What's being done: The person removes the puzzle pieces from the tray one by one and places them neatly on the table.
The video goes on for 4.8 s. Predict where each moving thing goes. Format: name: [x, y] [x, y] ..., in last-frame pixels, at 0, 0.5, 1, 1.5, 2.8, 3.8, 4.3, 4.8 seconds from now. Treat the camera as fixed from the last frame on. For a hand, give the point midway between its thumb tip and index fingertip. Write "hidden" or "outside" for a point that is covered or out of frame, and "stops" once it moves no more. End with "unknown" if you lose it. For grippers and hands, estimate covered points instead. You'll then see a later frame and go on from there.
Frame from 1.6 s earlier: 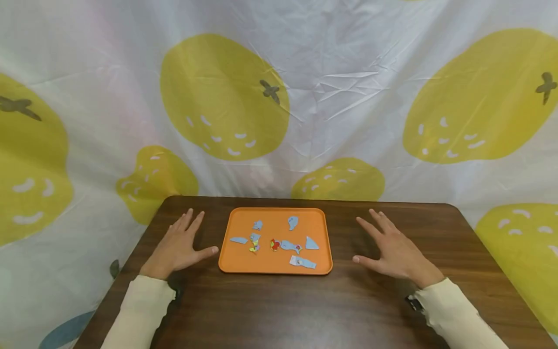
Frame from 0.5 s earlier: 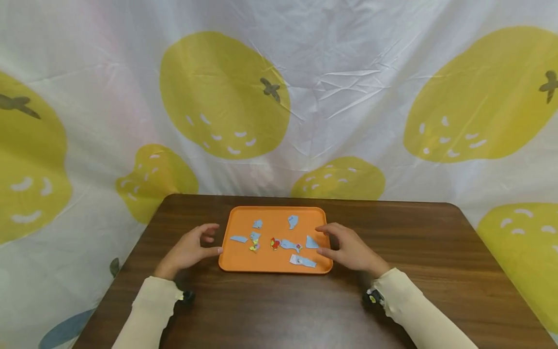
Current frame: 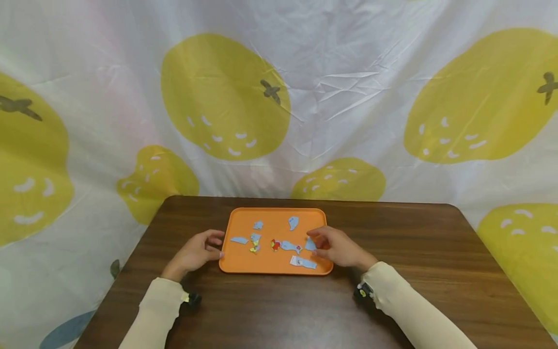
light blue triangular puzzle piece: [310, 245] [311, 246] [310, 246] [313, 247] [320, 248] [346, 264] [350, 281] [353, 298]
right hand: [312, 239] [311, 239] [309, 239] [309, 239] [320, 242] [344, 256] [348, 272] [353, 288]

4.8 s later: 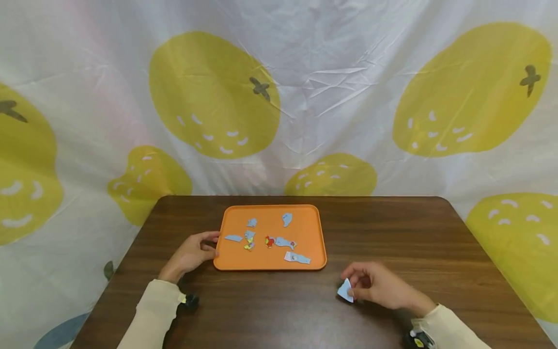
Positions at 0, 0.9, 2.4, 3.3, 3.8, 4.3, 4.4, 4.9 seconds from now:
light blue triangular puzzle piece: [345, 291] [345, 321] [342, 306] stops
right hand: [345, 282] [345, 309] [339, 290] [324, 263] [309, 253] [301, 253] stops

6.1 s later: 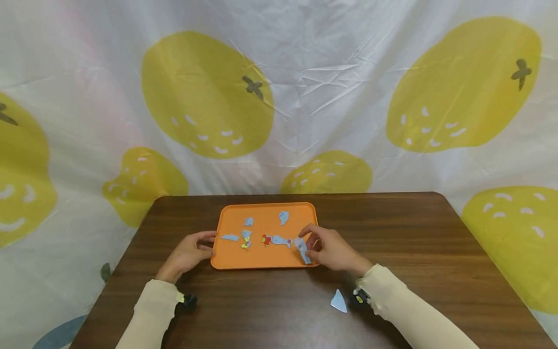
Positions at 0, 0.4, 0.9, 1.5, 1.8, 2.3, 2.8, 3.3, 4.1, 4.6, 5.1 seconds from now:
long light blue puzzle piece with a square pinkish end: [303, 251] [310, 255] [326, 264] [341, 273] [345, 279] [355, 291] [355, 295] [353, 295] stops
right hand: [304, 241] [311, 246] [327, 253] [341, 263] [345, 268] [353, 278] [354, 282] [351, 281] [348, 277] [339, 264] [323, 251]

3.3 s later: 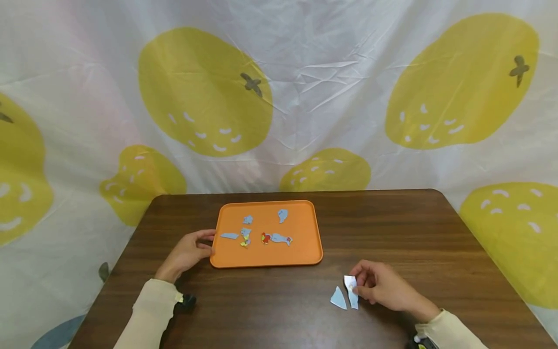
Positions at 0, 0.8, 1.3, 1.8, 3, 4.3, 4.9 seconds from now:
right hand: [350, 279] [347, 275] [338, 261] [322, 249] [291, 237] [285, 236] [286, 238]

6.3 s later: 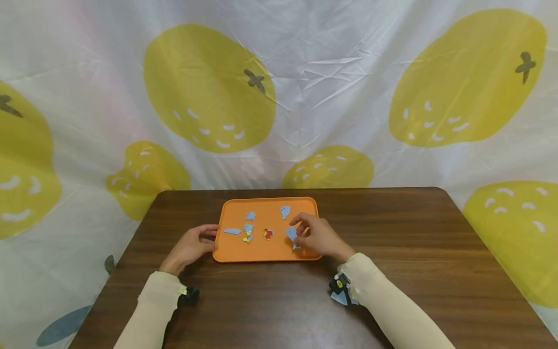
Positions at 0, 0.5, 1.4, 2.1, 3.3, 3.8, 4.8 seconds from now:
curvy light blue puzzle piece with a red spot: [293, 237] [295, 237] [303, 241] [316, 245] [349, 266] [360, 275] [367, 288]
right hand: [295, 230] [297, 230] [305, 233] [317, 237] [348, 258] [359, 265] [365, 276]

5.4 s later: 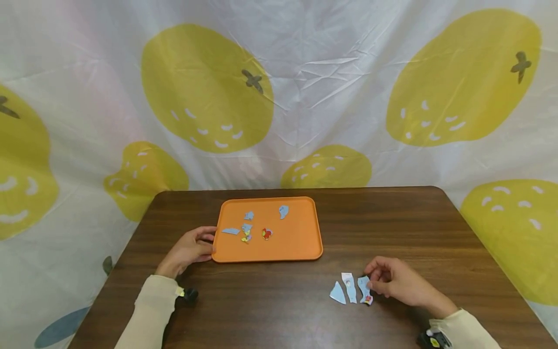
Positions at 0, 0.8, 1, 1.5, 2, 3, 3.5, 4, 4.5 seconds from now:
right hand: [365, 275] [358, 266] [353, 262] [343, 255] [333, 247] [306, 226] [296, 216] [286, 208] [284, 202]

